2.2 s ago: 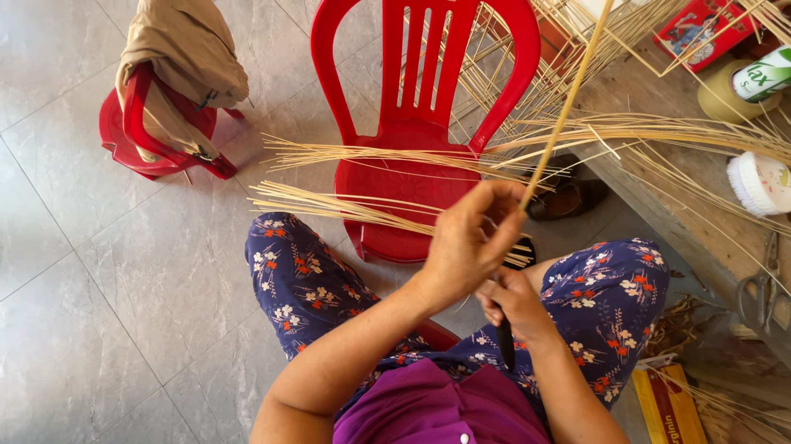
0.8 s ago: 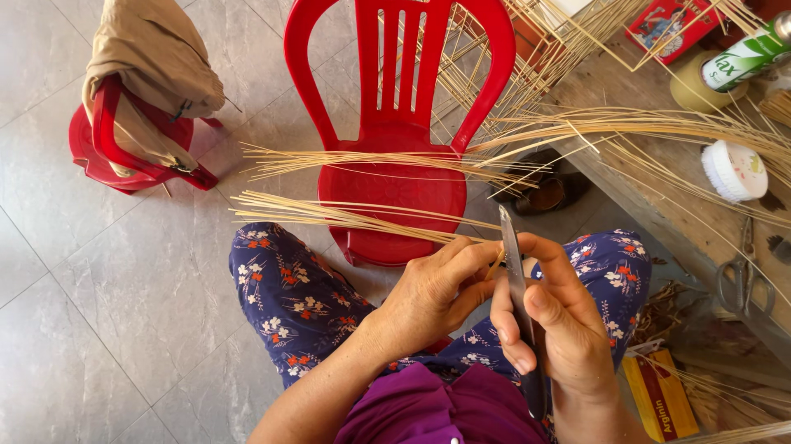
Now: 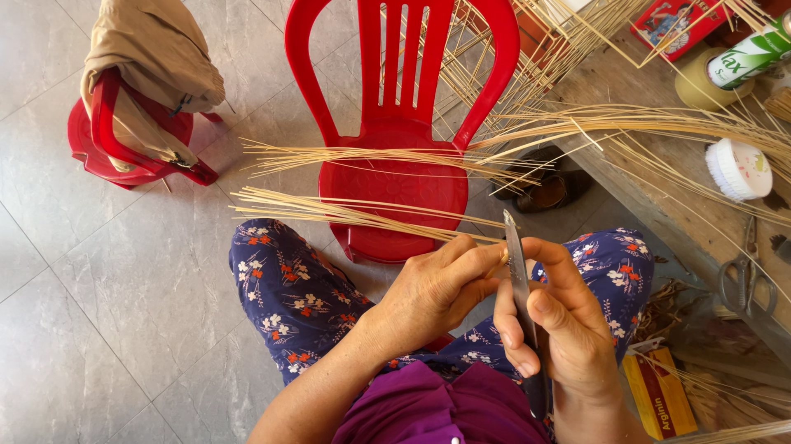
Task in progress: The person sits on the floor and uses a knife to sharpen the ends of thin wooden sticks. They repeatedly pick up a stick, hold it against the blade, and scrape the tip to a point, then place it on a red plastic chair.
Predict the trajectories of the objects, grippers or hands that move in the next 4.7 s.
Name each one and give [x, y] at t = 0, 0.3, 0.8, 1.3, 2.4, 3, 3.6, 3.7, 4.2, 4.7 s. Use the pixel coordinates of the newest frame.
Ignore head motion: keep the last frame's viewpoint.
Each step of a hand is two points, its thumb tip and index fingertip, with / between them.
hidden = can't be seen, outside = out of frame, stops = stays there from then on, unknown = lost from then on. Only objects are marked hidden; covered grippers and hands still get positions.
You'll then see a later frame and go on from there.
black-handled knife: [524, 311] [523, 311] [517, 309] [514, 315] [480, 336] [483, 325] [499, 389] [519, 361] [513, 300] [512, 304]
thin bamboo strip: [504, 258] [504, 258] [504, 257] [503, 246] [371, 189] [356, 196] [356, 196] [410, 231] [485, 249] [486, 251]
left hand: [494, 287]/[509, 247] [493, 283]/[512, 245] [486, 275]/[500, 248] [481, 276]/[484, 252] [242, 51]/[285, 55] [302, 135]/[317, 122] [307, 151]/[313, 130] [396, 191]/[404, 170] [484, 266]/[486, 234] [484, 268]/[487, 234]
right hand: [544, 292]/[515, 243] [542, 290]/[512, 249] [527, 281]/[502, 247] [516, 268]/[489, 258] [439, 302]/[438, 301] [455, 293]/[438, 288] [487, 379]/[446, 363] [520, 348]/[469, 321] [528, 282]/[498, 232] [526, 283]/[496, 240]

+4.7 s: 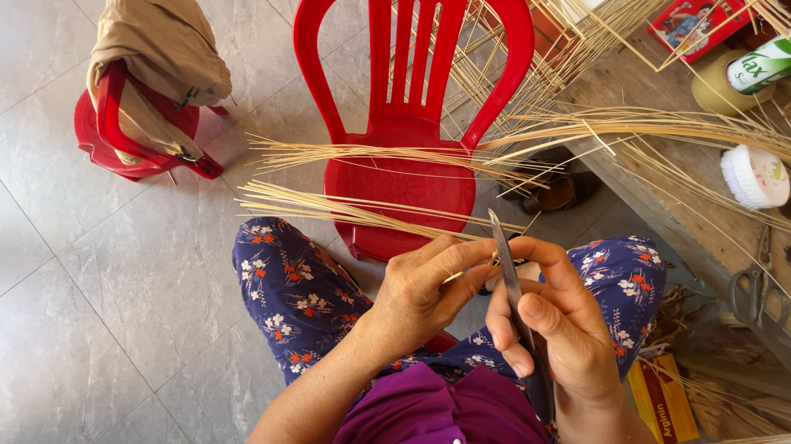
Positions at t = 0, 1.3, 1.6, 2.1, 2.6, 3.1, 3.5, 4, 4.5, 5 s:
black-handled knife: [519, 313] [524, 312] [521, 305] [518, 302] [523, 311] [510, 325] [506, 298] [503, 309] [507, 307] [522, 295]
thin bamboo strip: [493, 258] [493, 256] [493, 255] [492, 254] [486, 253] [463, 252] [453, 208] [390, 179] [320, 179] [362, 164]
left hand: [490, 275]/[495, 241] [479, 268]/[498, 233] [479, 268]/[499, 241] [484, 263]/[488, 239] [479, 260]/[477, 236] [456, 256]/[441, 248] [438, 246]/[405, 147] [367, 136]/[390, 158] [198, 102]/[237, 112] [370, 159]/[390, 166]
right hand: [534, 292]/[504, 246] [531, 281]/[499, 244] [529, 272]/[500, 245] [522, 272]/[494, 239] [524, 276]/[497, 248] [474, 273]/[458, 253] [473, 248]/[461, 237] [459, 261]/[447, 251] [480, 261]/[472, 250] [491, 289]/[474, 285]

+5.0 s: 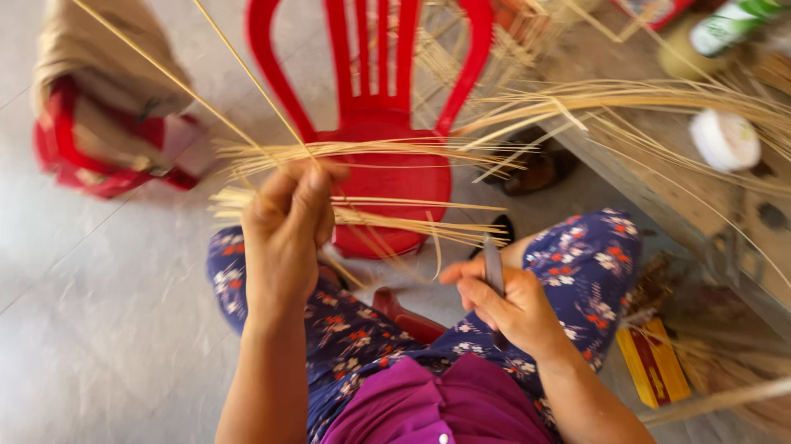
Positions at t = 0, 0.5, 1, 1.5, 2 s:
black-handled knife: [496, 290] [687, 261] outside [580, 233] [601, 246]
thin bamboo strip: [309, 179] [384, 259] [320, 246] [333, 234] [437, 230]
left hand: [316, 173]/[339, 177] [328, 208]/[357, 208] [194, 195]/[238, 197] [266, 206]/[297, 198] [265, 214]/[286, 201]
right hand: [464, 287]/[448, 284] [654, 243]/[639, 240] outside/[773, 248] [575, 209]/[553, 199] [581, 229]/[577, 206]

